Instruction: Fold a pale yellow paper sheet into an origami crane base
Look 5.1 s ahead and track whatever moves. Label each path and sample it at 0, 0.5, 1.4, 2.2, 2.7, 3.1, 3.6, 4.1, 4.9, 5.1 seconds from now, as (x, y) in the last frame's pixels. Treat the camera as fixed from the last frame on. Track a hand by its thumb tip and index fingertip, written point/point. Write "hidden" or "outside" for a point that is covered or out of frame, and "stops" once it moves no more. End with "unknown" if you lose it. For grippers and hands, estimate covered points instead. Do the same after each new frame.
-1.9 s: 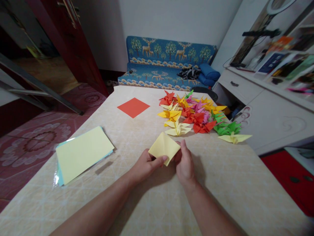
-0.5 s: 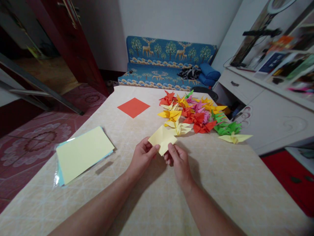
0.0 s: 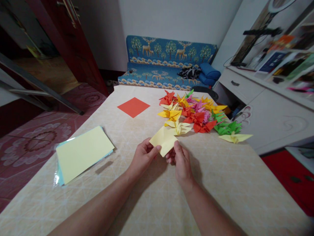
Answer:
folded pale yellow paper: (163, 140) (165, 141) (165, 141) (164, 141) (164, 140) (163, 140) (163, 140) (162, 147) (166, 148) (166, 145)
left hand: (163, 146)/(161, 146) (165, 147)/(160, 153) (165, 147)/(161, 151) (165, 147)/(161, 153) (162, 145)/(160, 148) (161, 143)/(159, 148) (161, 144)/(158, 150) (153, 140)/(155, 150) (165, 150)/(160, 158) (161, 146)/(160, 154)
right hand: (176, 142)/(168, 153) (174, 142)/(168, 154) (170, 143)/(167, 153) (168, 145)/(167, 154) (167, 145)/(167, 154) (178, 141)/(169, 151) (179, 141)/(171, 148) (166, 147)/(164, 151) (175, 143)/(170, 148) (178, 141)/(174, 144)

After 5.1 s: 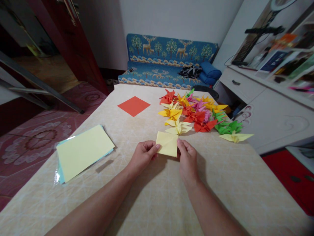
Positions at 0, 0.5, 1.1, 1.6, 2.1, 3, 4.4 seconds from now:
folded pale yellow paper: (167, 144) (160, 136) (160, 136) (161, 136) (162, 138) (167, 146) (169, 160)
left hand: (162, 145)/(161, 153) (157, 140)/(156, 146) (154, 139)/(155, 147) (155, 139)/(154, 149) (157, 141)/(155, 151) (162, 146)/(160, 154) (153, 170)/(166, 166)
right hand: (178, 140)/(174, 143) (176, 143)/(173, 138) (174, 144)/(174, 137) (174, 143)/(173, 137) (174, 143)/(174, 138) (175, 143)/(175, 146) (174, 168)/(171, 169)

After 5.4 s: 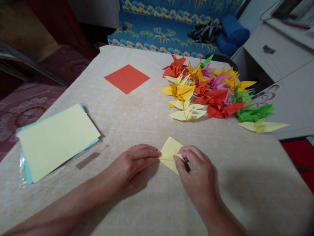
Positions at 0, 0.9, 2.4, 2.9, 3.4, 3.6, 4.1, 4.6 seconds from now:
left hand: (148, 167)/(165, 161) (157, 158)/(160, 158) (157, 157)/(169, 158) (159, 157)/(170, 158) (160, 159)/(172, 160) (159, 160)/(171, 162) (171, 174)/(177, 165) (187, 185)/(192, 168)
right hand: (178, 156)/(178, 159) (182, 157)/(183, 164) (187, 164)/(187, 173) (185, 163)/(186, 171) (185, 163)/(188, 171) (185, 162)/(188, 170) (190, 162)/(191, 164) (196, 160)/(192, 158)

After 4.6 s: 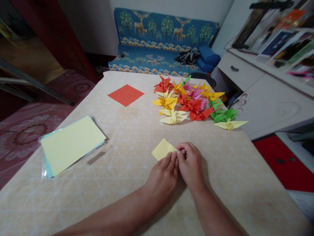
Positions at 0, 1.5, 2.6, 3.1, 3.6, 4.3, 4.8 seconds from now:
folded pale yellow paper: (164, 152) (161, 143) (160, 161) (156, 156) (156, 155) (156, 153) (156, 152)
left hand: (176, 173)/(179, 159) (160, 142)/(155, 133) (162, 175)/(160, 163) (151, 165)/(155, 162) (159, 171)/(159, 161) (158, 168)/(160, 161) (155, 163)/(157, 159)
right hand: (181, 152)/(178, 151) (171, 149)/(172, 154) (178, 168)/(164, 157) (165, 164)/(161, 154) (165, 161)/(161, 156) stops

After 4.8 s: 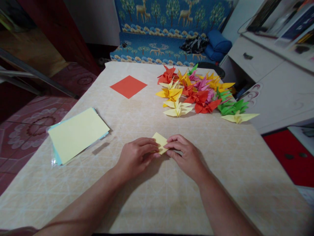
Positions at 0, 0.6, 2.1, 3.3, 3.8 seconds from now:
folded pale yellow paper: (159, 144) (159, 144) (156, 135) stops
left hand: (158, 154)/(161, 151) (159, 156)/(160, 150) (151, 141)/(154, 140) (149, 137)/(149, 140) (149, 137)/(149, 141)
right hand: (169, 150)/(164, 149) (168, 153)/(164, 149) (167, 140)/(165, 140) (165, 137)/(167, 141) (164, 137)/(166, 141)

